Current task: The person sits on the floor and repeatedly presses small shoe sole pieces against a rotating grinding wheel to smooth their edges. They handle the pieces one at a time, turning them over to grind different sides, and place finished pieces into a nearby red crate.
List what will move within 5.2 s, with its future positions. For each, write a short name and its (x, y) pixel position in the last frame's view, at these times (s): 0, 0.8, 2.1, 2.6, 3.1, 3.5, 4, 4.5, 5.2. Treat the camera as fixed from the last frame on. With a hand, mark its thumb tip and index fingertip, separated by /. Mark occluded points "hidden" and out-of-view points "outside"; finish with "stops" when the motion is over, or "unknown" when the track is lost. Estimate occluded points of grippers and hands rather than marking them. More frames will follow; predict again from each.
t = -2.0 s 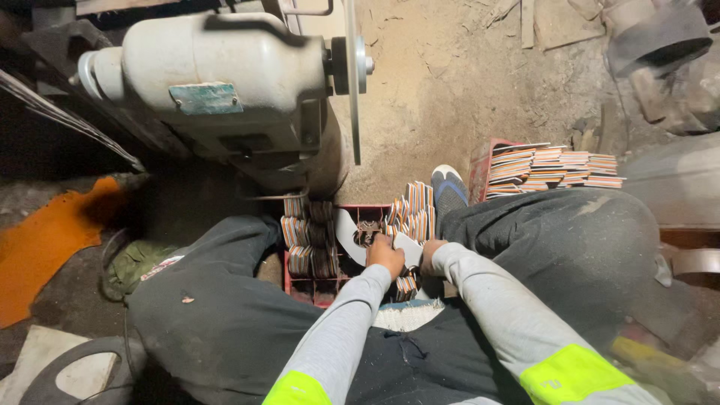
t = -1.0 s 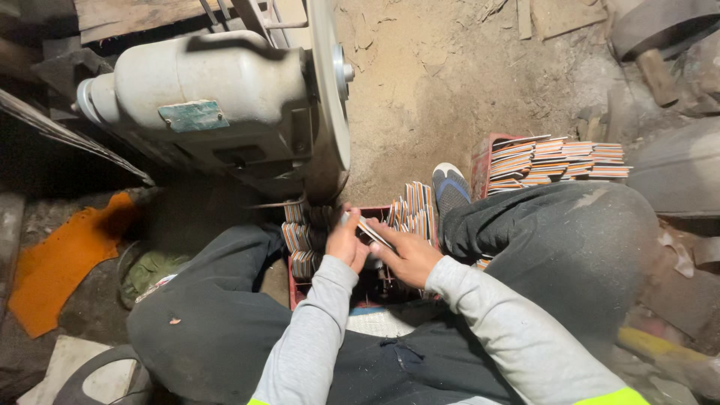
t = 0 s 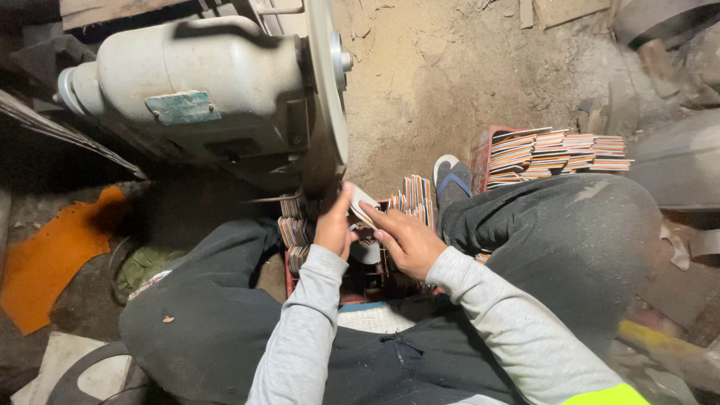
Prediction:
stack of layered sole pieces: (363, 207) (370, 177) hidden hidden hidden hidden hidden hidden hidden
white curved sole piece: (367, 252) (367, 252) (367, 252) (343, 218) (338, 218) (372, 178) (356, 137) (361, 180) (352, 153)
left hand: (346, 192)/(362, 197) (373, 180)/(366, 166) (393, 193)/(397, 196) (320, 228)/(309, 227) (316, 232)/(302, 222) (378, 235)/(369, 202) (360, 184)/(360, 171) (374, 235)/(367, 216) (368, 218)/(368, 194)
right hand: (378, 237)/(365, 205) (405, 175)/(416, 149) (400, 178)/(408, 153) (357, 262)/(351, 247) (353, 248)/(350, 237) (376, 216)/(379, 159) (367, 160)/(354, 122) (385, 191)/(364, 168) (371, 176)/(351, 145)

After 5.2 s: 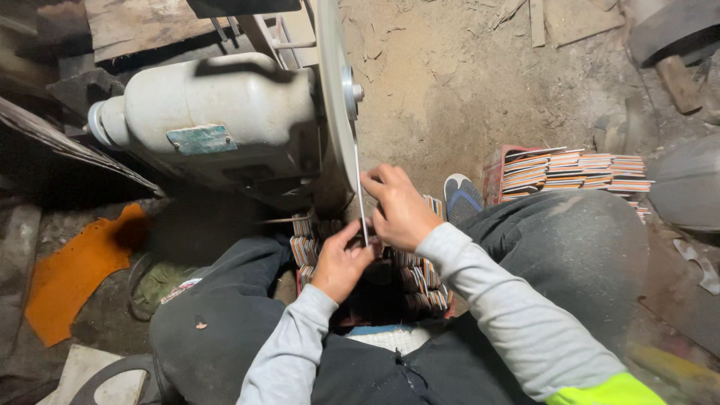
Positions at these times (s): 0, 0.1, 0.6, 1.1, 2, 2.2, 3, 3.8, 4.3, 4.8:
white curved sole piece: (360, 194) (366, 213) (356, 172) (368, 196) (378, 208) (366, 175) (392, 240) (360, 171) (369, 218) (351, 184)
left hand: (377, 248)/(377, 223) (378, 267)/(373, 239) (366, 219)/(368, 203) (376, 246)/(366, 218) (375, 259)/(364, 231) (375, 227)/(372, 203) (425, 286)/(402, 258) (372, 207)/(372, 192) (382, 256)/(362, 223) (373, 233)/(377, 213)
right hand: (379, 208)/(360, 178) (387, 219)/(368, 193) (371, 189)/(357, 149) (392, 207)/(372, 180) (402, 221)/(381, 201) (380, 197)/(365, 160) (405, 240)/(392, 209) (386, 177)/(361, 149) (402, 209)/(379, 198) (381, 194)/(361, 170)

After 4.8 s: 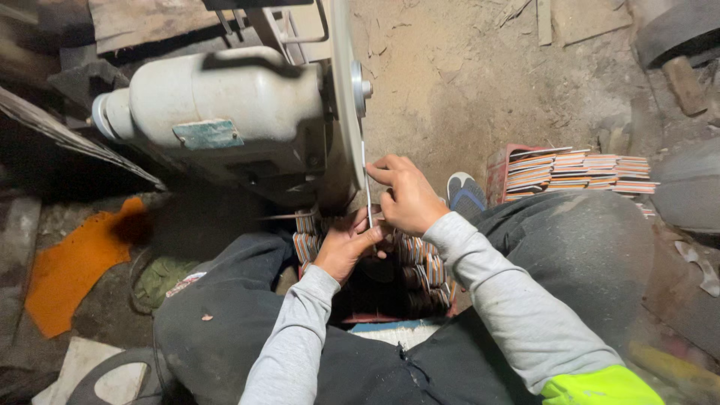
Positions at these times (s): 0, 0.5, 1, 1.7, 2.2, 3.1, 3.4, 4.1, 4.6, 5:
white curved sole piece: (367, 186) (362, 192) (363, 241) (381, 249) (415, 262) (454, 258) stops
black and orange sole piece: hidden hidden hidden hidden (358, 235) (394, 243) (393, 234) (367, 170) (382, 203) (367, 163)
left hand: (378, 233)/(383, 212) (381, 227)/(380, 197) (378, 261)/(356, 234) (384, 254)/(368, 210) (375, 261)/(376, 258) (385, 268)/(378, 250) (380, 269)/(362, 226) (379, 214)/(378, 203) (377, 251)/(360, 222) (377, 202)/(380, 203)
right hand: (388, 194)/(368, 169) (387, 191)/(371, 165) (408, 222)/(386, 208) (412, 234)/(409, 224) (438, 260)/(440, 252) (392, 257)/(407, 232) (405, 225)/(408, 221) (391, 174)/(370, 147) (408, 200)/(390, 185) (383, 168)/(365, 138)

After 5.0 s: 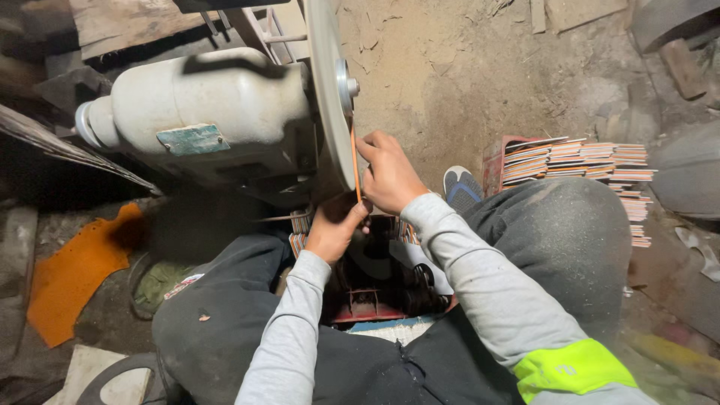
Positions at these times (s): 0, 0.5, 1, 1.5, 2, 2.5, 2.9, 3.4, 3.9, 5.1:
black and orange sole piece: (356, 164) (366, 217) (357, 167) (372, 216) (355, 164) (384, 223) (383, 233) (356, 168) (358, 193) (366, 212)
left hand: (368, 204)/(371, 204) (376, 263)/(367, 238) (367, 208)/(370, 204) (380, 265)/(371, 241) (368, 202)/(369, 204) (412, 283)/(383, 274) (388, 277)/(354, 216) (382, 214)/(373, 199) (391, 242)/(381, 221) (381, 256)/(355, 219)
right hand: (372, 169)/(353, 139) (391, 216)/(369, 199) (368, 176)/(350, 140) (394, 226)/(371, 208) (368, 177)/(352, 138) (396, 254)/(379, 211) (412, 221)/(403, 200) (381, 172)/(357, 148) (388, 197)/(362, 178) (397, 206)/(381, 196)

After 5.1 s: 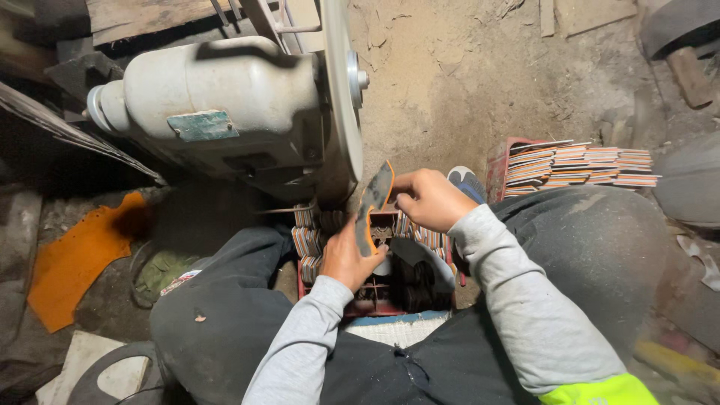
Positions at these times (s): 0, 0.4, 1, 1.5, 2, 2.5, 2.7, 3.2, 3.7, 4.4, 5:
black and orange sole piece: (372, 205) (363, 171) (373, 208) (388, 198) (366, 163) (377, 209) (380, 185) (365, 170) (382, 185) (367, 189) (386, 216)
left hand: (385, 250)/(360, 212) (384, 221)/(376, 198) (383, 250)/(351, 223) (404, 242)/(396, 219) (381, 211)/(379, 194) (375, 256)/(365, 226) (385, 237)/(375, 209) (378, 221)/(376, 196) (388, 241)/(374, 215) (382, 243)/(385, 223) (384, 256)/(359, 208)
right hand: (404, 200)/(388, 190) (382, 167)/(360, 142) (405, 204)/(396, 199) (398, 186)/(392, 182) (384, 159)/(370, 142) (402, 208)/(383, 196) (399, 189)/(384, 171) (385, 183)/(370, 155) (398, 186)/(383, 171) (389, 210)/(371, 175) (411, 216)/(406, 197)

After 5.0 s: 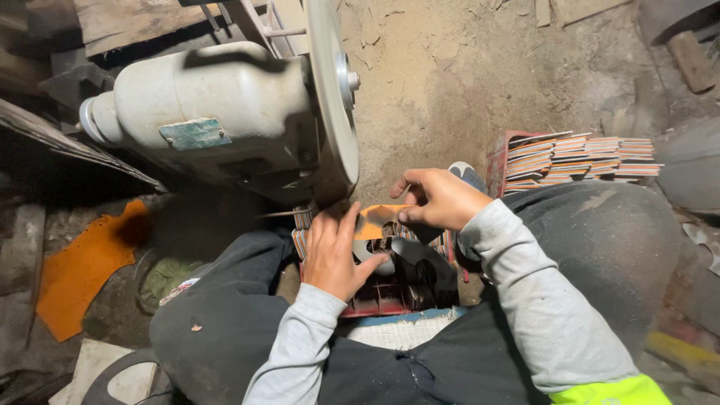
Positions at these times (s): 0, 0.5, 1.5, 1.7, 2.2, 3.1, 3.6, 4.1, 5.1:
black and orange sole piece: (379, 219) (358, 164) (358, 168) (361, 191) (358, 176) (354, 166) (363, 206) (354, 166) (380, 178)
left hand: (379, 260)/(351, 212) (372, 208)/(371, 203) (368, 215)/(368, 203) (373, 233)/(376, 218) (369, 221)/(372, 205) (367, 212)/(369, 210) (371, 247)/(348, 236) (366, 212)/(365, 203) (389, 233)/(378, 204)
right hand: (404, 218)/(399, 199) (378, 172)/(362, 151) (380, 178)/(356, 155) (388, 198)/(364, 180) (380, 181)/(360, 164) (377, 177)/(358, 158) (403, 213)/(386, 206) (375, 176)/(355, 159) (383, 209)/(397, 192)

